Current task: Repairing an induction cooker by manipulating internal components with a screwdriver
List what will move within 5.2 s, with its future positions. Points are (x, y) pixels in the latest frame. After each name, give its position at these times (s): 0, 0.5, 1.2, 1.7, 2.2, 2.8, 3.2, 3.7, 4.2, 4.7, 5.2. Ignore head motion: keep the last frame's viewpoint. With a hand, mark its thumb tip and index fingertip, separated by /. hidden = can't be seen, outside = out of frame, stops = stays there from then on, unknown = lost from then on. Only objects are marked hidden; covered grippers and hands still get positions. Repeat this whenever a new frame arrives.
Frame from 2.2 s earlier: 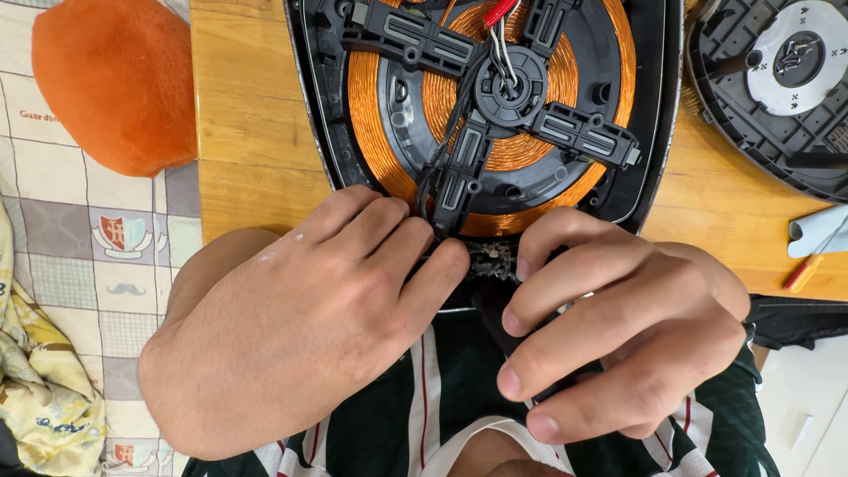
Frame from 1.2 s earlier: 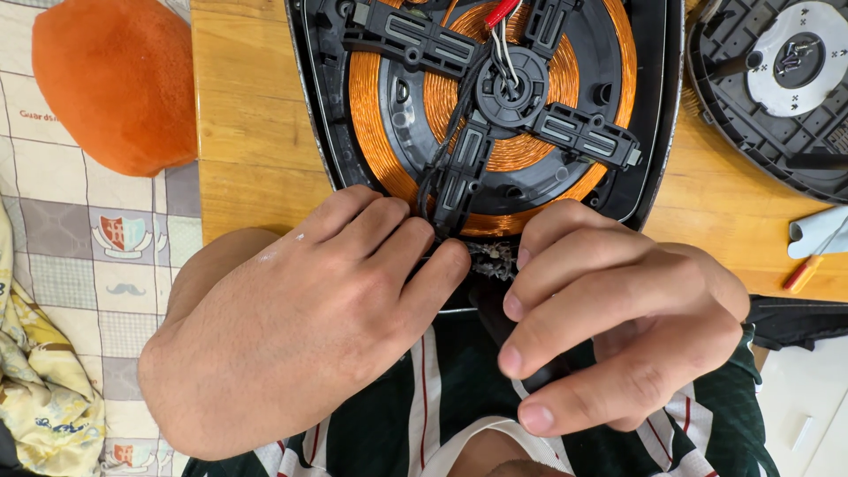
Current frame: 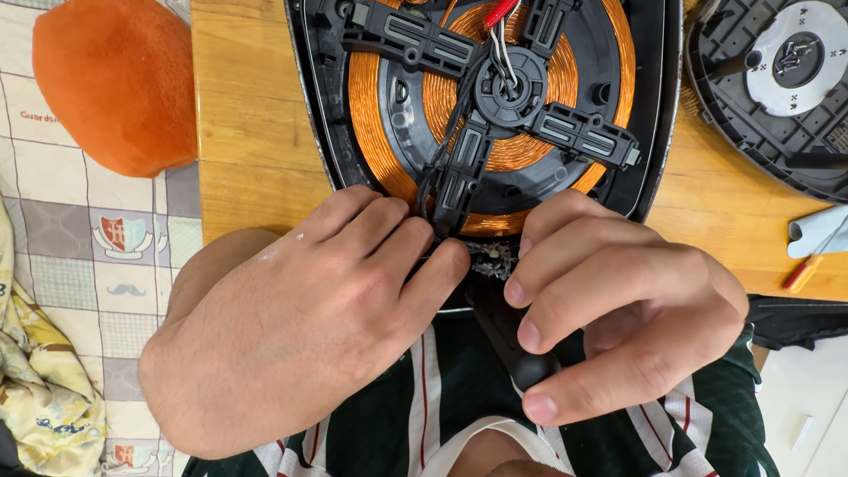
left hand: (397, 271)/(411, 283) (397, 271)/(414, 281) (409, 278)/(439, 270) (403, 276)/(428, 279) (407, 280)/(424, 274) (407, 277)/(418, 283) (403, 274)/(419, 277) (407, 278)/(418, 283) (407, 277)/(412, 285) (405, 282)/(429, 272) (407, 283)/(430, 270)
right hand: (531, 398)/(535, 404) (525, 383)/(523, 384) (530, 386)/(520, 377) (530, 377)/(529, 374) (531, 377)/(522, 374) (535, 380)/(522, 381) (533, 382)/(526, 380) (541, 383)/(524, 386) (533, 368)/(516, 384) (532, 384)/(516, 386) (516, 392)/(523, 390)

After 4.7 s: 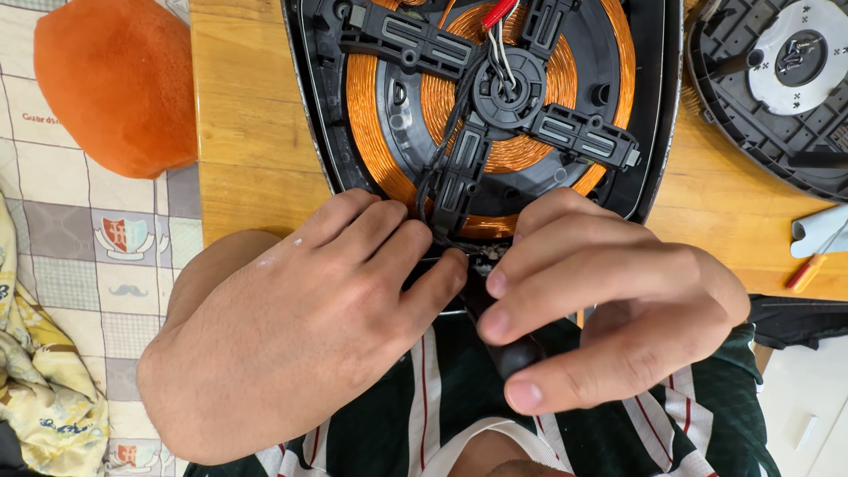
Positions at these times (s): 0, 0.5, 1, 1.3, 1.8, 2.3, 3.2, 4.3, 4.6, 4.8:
black-handled screwdriver: (494, 319) (497, 324) (497, 327) (492, 329) (491, 333) (498, 334) (502, 334) (497, 334) (502, 334) (508, 335)
left hand: (405, 282)/(428, 273) (406, 283)/(429, 270) (404, 283)/(428, 273) (407, 284)/(416, 283) (406, 285)/(423, 276) (403, 285)/(429, 272) (406, 290)/(429, 273) (404, 286)/(421, 280) (407, 291)/(422, 278) (438, 316)/(437, 289)
right hand: (531, 385)/(515, 386) (515, 392)/(521, 390) (520, 388)/(524, 387) (544, 391)/(532, 392) (526, 390)/(528, 391) (513, 401)/(539, 387) (519, 389)/(536, 392) (531, 380)/(533, 405) (492, 390)/(527, 401) (478, 374)/(501, 412)

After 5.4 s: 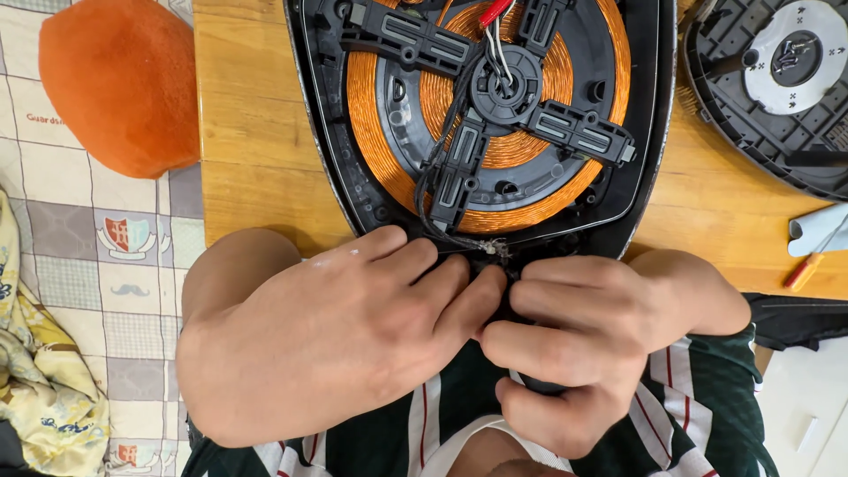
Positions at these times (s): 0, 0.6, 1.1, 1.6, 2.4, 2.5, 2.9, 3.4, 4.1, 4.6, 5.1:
black-handled screwdriver: (517, 331) (515, 333) (514, 333) (507, 335) (521, 333) (524, 336) (526, 338) (548, 342) (544, 346) (546, 348) (538, 350)
left hand: (451, 318)/(485, 274) (433, 300)/(454, 273) (418, 295)/(435, 284) (412, 292)/(432, 284) (408, 292)/(428, 286) (405, 289)/(428, 284) (409, 270)/(410, 302) (414, 279)/(425, 293) (409, 274)/(421, 297) stops
right hand: (512, 375)/(531, 359) (494, 342)/(480, 312) (485, 351)/(472, 312) (481, 375)/(469, 324) (511, 383)/(490, 334) (521, 382)/(495, 335) (524, 342)/(498, 326) (536, 383)/(499, 323) (532, 379)/(504, 332) (527, 355)/(552, 391) (522, 349)/(501, 336)

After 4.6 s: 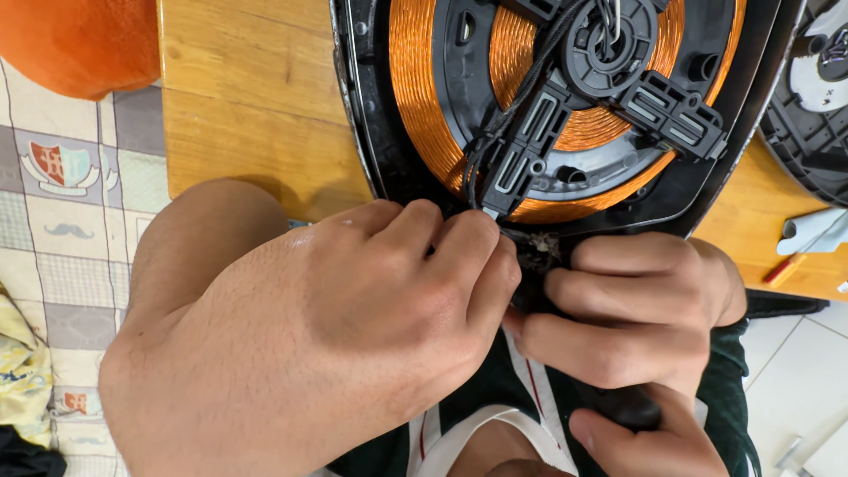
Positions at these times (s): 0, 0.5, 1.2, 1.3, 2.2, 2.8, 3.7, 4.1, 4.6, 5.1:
black-handled screwdriver: (583, 355) (568, 353) (564, 350) (564, 352) (569, 354) (570, 346) (579, 348) (581, 350) (586, 346) (587, 344)
right hand: (563, 361)/(587, 401) (552, 352)/(525, 333) (580, 380)/(522, 331) (565, 370)/(526, 334) (532, 337)/(576, 419) (552, 381)/(524, 325) (554, 327)/(600, 403) (546, 368)/(514, 324) (566, 371)/(615, 402) (569, 437)/(586, 388)

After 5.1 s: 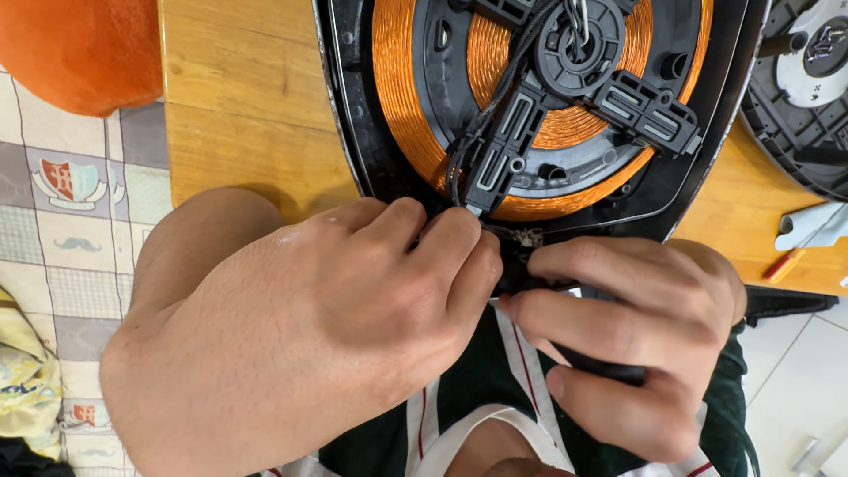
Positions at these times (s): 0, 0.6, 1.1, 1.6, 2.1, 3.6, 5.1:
black-handled screwdriver: (574, 339) (576, 340) (577, 339) (557, 338) (532, 337) stops
left hand: (417, 262)/(434, 277) (418, 263)/(431, 281) (414, 260)/(431, 280) (424, 264)/(430, 279) (425, 263)/(427, 283) (420, 259)/(428, 278) (435, 273)/(434, 277)
right hand: (557, 430)/(574, 382) (547, 370)/(585, 385) (550, 356)/(584, 387) (506, 351)/(525, 379) outside/(535, 417) (552, 400)/(549, 404) (565, 377)/(541, 404)

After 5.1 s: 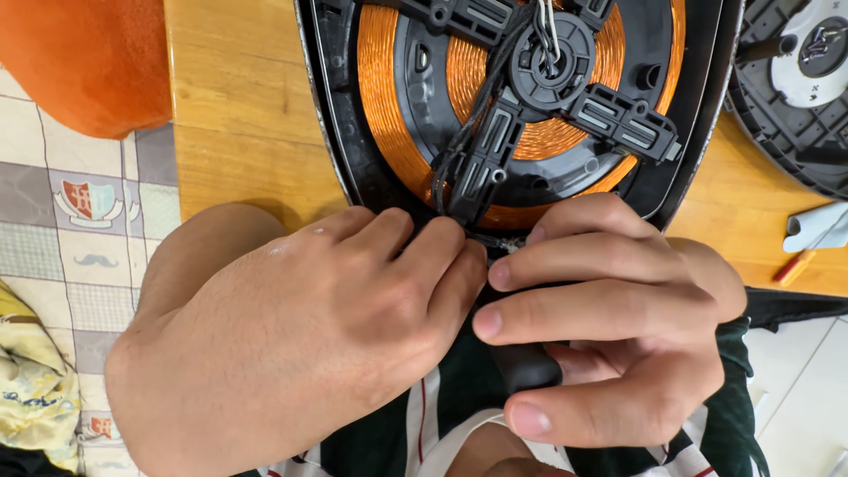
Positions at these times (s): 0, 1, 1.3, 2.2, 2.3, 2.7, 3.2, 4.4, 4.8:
black-handled screwdriver: (513, 337) (521, 329) (513, 335) (529, 339) (533, 340) (530, 337) (525, 335) (536, 342) (539, 344)
right hand: (542, 379)/(522, 406) (557, 380)/(541, 394) (525, 381)/(516, 402) (487, 365)/(482, 319) (505, 378)/(484, 315) (520, 399)/(530, 406) (513, 405)/(519, 402) (510, 369)/(505, 318) (516, 364)/(495, 327)

